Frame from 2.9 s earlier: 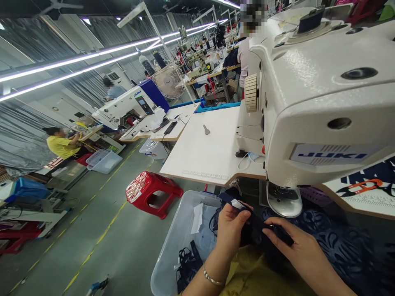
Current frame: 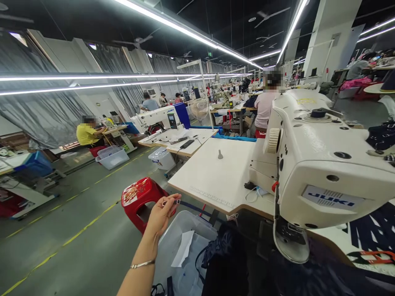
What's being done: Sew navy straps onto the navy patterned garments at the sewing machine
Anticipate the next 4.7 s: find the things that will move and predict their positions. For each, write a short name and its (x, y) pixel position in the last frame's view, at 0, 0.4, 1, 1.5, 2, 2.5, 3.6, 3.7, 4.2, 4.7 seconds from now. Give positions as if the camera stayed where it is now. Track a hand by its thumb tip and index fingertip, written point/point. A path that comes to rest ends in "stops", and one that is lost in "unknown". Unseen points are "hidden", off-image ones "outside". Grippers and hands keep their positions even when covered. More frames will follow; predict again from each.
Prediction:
navy patterned garment: (238, 259) (282, 281) outside (279, 292) (227, 257) (286, 288) (307, 291) (307, 291) (306, 286) (307, 286)
left hand: (176, 197)/(173, 203) (268, 230)/(268, 238) (282, 265)/(290, 257) (292, 273)/(288, 278) (297, 294)/(288, 281) (284, 276)/(278, 261) (298, 294)/(299, 295) (301, 293)/(300, 295) outside (298, 295)/outside

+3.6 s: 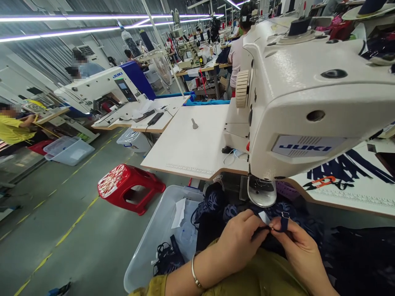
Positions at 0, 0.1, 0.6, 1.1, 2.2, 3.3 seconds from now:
left hand: (265, 231)/(266, 231) (267, 230)/(266, 231) (268, 233)/(270, 232) (265, 232)/(266, 233) (278, 227)/(271, 220) (260, 213)/(271, 203)
right hand: (272, 229)/(271, 229) (273, 229)/(273, 232) (274, 225)/(271, 224) (271, 228)/(268, 225) (277, 216)/(275, 213) (272, 181)/(270, 178)

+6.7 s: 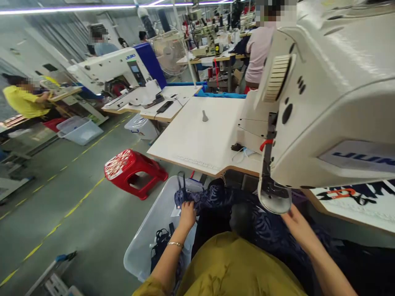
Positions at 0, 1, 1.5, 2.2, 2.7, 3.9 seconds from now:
navy patterned garment: (253, 218) (266, 227) (280, 236) (286, 232) stops
left hand: (204, 203)/(201, 198) (238, 189)/(251, 206) (280, 230)/(284, 233) (269, 213)/(280, 202) (274, 216)/(278, 196) (275, 213)/(274, 194)
right hand: (281, 208)/(275, 202) (284, 231)/(278, 213) (284, 241)/(274, 229) (297, 197)/(292, 191) (290, 192)/(279, 186) (290, 192)/(284, 190)

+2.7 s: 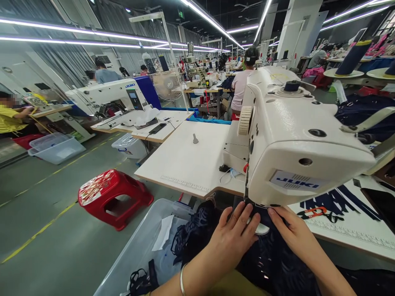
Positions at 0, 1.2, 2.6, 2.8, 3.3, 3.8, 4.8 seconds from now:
navy patterned garment: (268, 257) (267, 256) (266, 258) (270, 256) (265, 252) (265, 250) (279, 250)
left hand: (256, 237)/(259, 216) (257, 234)/(256, 214) (245, 236)/(261, 230) (254, 239)/(265, 226) (246, 231)/(258, 218) (248, 233)/(257, 219) (249, 230)/(260, 219)
right hand: (268, 211)/(260, 206) (269, 211)/(265, 210) (261, 213)/(264, 218) (269, 211)/(268, 211) (269, 205)/(272, 212) (267, 206)/(271, 214) (345, 199)/(351, 206)

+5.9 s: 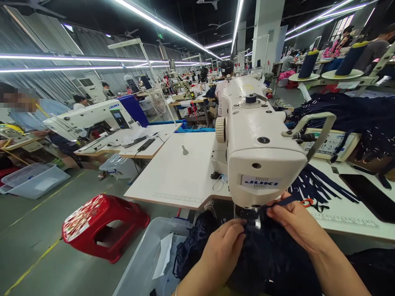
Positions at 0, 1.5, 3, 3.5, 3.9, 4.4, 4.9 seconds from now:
navy patterned garment: (259, 259) (258, 254) (253, 240) (264, 257) stops
navy strap: (283, 202) (275, 213) hidden (260, 214) (262, 214) (261, 214) (257, 214)
left hand: (242, 234)/(247, 233) (248, 249)/(255, 236) (252, 255)/(257, 241) (249, 245)/(255, 234) (250, 244)/(255, 233) (250, 243)/(257, 234) (253, 241)/(259, 229)
right hand: (274, 201)/(273, 200) (258, 213)/(262, 213) unknown

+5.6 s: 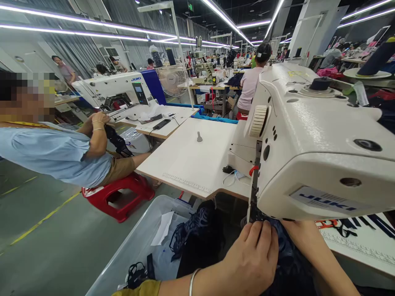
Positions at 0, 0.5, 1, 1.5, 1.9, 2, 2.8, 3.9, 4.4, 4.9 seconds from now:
navy patterned garment: (287, 263) (289, 263) (290, 263) (287, 261) (285, 265) (286, 266) (288, 265) (254, 236) (222, 247) (265, 283)
left hand: (275, 252)/(277, 229) (278, 250)/(276, 228) (277, 247)/(276, 226) (279, 245)/(270, 223) (279, 250)/(273, 227) (278, 250)/(274, 227) (281, 246)/(274, 223) (204, 226)/(193, 231) (169, 202)/(170, 198) (262, 254)/(266, 250)

